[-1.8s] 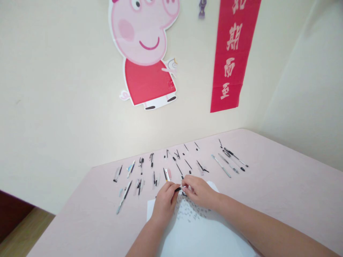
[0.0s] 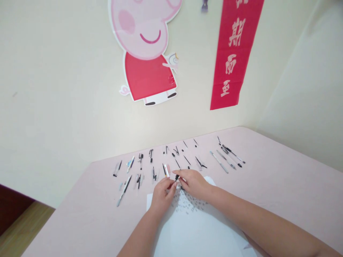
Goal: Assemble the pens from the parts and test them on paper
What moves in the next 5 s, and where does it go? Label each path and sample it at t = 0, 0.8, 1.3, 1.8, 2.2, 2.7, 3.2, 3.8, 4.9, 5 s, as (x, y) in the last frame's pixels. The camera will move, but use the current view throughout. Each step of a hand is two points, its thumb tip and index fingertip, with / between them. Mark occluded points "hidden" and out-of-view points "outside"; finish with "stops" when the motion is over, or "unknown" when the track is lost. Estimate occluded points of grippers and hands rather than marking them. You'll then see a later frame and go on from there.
clear pen with black grip: (179, 178) (177, 177) (177, 194) stops
left hand: (175, 183)/(177, 187) (161, 175)/(167, 178) (160, 175)/(166, 178) (161, 175)/(167, 179) (170, 182)/(174, 188) stops
right hand: (181, 179)/(171, 173) (172, 181)/(172, 187) (172, 208)/(169, 208) (174, 206)/(171, 208) stops

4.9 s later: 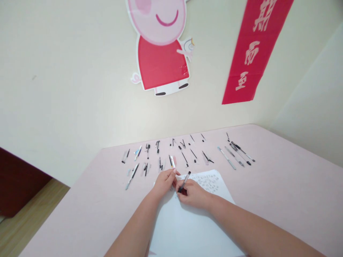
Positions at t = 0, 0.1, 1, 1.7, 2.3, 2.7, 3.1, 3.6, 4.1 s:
clear pen with black grip: (184, 182) (184, 182) (184, 183) (195, 172) (206, 170) (204, 169) (202, 168) (201, 162) (198, 163)
clear pen cap with black clip: hidden hidden hidden hidden (192, 181) (193, 181) (191, 179) (183, 172) (183, 171)
left hand: (176, 170)/(180, 177) (176, 170)/(180, 177) (177, 170)/(180, 177) (177, 170)/(180, 177) (184, 181)/(190, 178) (185, 182)/(192, 180) (185, 182)/(192, 179) (179, 175)/(182, 173) (180, 174)/(182, 173)
right hand: (181, 194)/(177, 196) (181, 195)/(177, 196) (181, 195)/(177, 197) (184, 178)/(185, 181) (197, 161)/(192, 160) (195, 163)/(191, 161) (193, 164)/(193, 163) (196, 160)/(195, 166) (193, 161)/(194, 167)

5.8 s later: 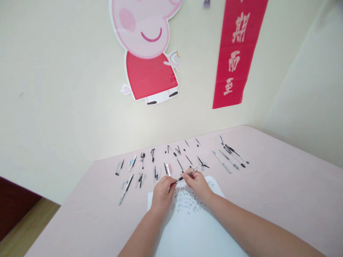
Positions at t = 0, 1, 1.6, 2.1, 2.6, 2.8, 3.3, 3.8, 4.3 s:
clear pen with black grip: (188, 175) (189, 174) (188, 173) (183, 172) (174, 173) (170, 177) (178, 170) (209, 147) (209, 143)
clear pen cap with black clip: (175, 183) (176, 182) (175, 181) (169, 178) (160, 176) (156, 174) (165, 164) (201, 137) (203, 137)
left hand: (174, 183)/(178, 182) (175, 184)/(179, 183) (174, 183)/(178, 181) (169, 179)/(171, 178) (161, 177)/(161, 174) (158, 177)/(158, 172) (162, 176)/(159, 167) (176, 187)/(179, 182) (177, 188)/(179, 184)
right hand: (181, 173)/(186, 180) (182, 173)/(186, 179) (182, 173)/(184, 177) (188, 167)/(188, 170) (185, 172)/(185, 174) (180, 181)/(176, 180) (188, 175)/(187, 176) (213, 148)/(212, 151) (211, 145)/(212, 147)

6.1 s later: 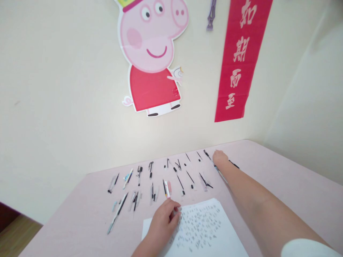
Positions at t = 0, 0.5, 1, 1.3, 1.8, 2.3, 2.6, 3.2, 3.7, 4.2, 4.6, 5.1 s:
clear pen barrel: hidden hidden (209, 153) (185, 181) (174, 208) (177, 212) (177, 213) (178, 210) (178, 212) (163, 202) (163, 202) (161, 199)
black ink refill: hidden hidden (210, 149) (188, 177) (177, 211) (177, 213) (177, 213) (179, 212) (181, 212) (177, 209) (177, 208) (182, 197)
left hand: (177, 214)/(181, 211) (177, 214)/(181, 211) (177, 214)/(181, 212) (169, 201)/(172, 197) (172, 207)/(174, 203) (178, 216)/(179, 209) (178, 215)/(179, 209) (174, 212)/(180, 211) (173, 214)/(178, 213) (165, 202)/(167, 200) (164, 202)/(167, 200) (161, 200)/(163, 196)

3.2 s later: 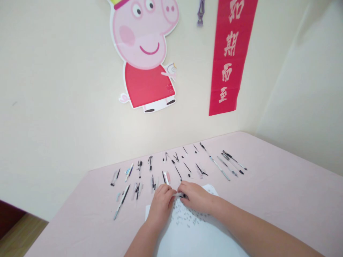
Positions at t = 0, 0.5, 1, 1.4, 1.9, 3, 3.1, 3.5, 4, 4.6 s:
clear pen barrel: (176, 195) (176, 196) (163, 189) (162, 189) (161, 186) (161, 185) (161, 185) stops
black ink refill: (177, 196) (179, 196) (175, 194) (176, 193) (179, 182) (181, 193) (182, 192) (182, 189) (182, 188) (173, 186)
left hand: (172, 196)/(178, 195) (172, 198)/(176, 197) (164, 189)/(166, 187) (163, 188)/(165, 187) (160, 187)/(162, 184) (158, 189)/(162, 184) (158, 189)/(163, 185) (159, 190)/(163, 186) (159, 190)/(164, 186) (162, 190)/(166, 185)
right hand: (183, 199)/(179, 195) (185, 201)/(179, 189) (188, 201)/(189, 200) (190, 200)/(189, 202) (197, 199)/(193, 199) (204, 202)/(200, 202) (204, 199)/(198, 200) (203, 193)/(195, 192) (202, 190)/(194, 187) (189, 190)/(189, 187)

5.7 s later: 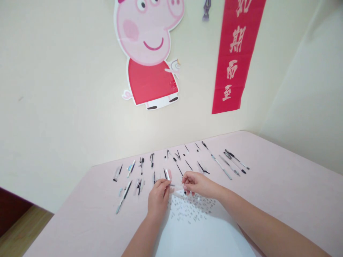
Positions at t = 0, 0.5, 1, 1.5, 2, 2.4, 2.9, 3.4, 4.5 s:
small black pen end piece: (185, 193) (185, 193) (186, 192) (184, 185) (183, 183) stops
right hand: (183, 188)/(184, 185) (191, 189)/(185, 190) (190, 193)/(185, 194) (186, 190)/(183, 188) (184, 186)/(181, 182) (183, 186)/(183, 185) (184, 187)/(183, 185) (184, 185)/(184, 186) (183, 183)/(183, 188)

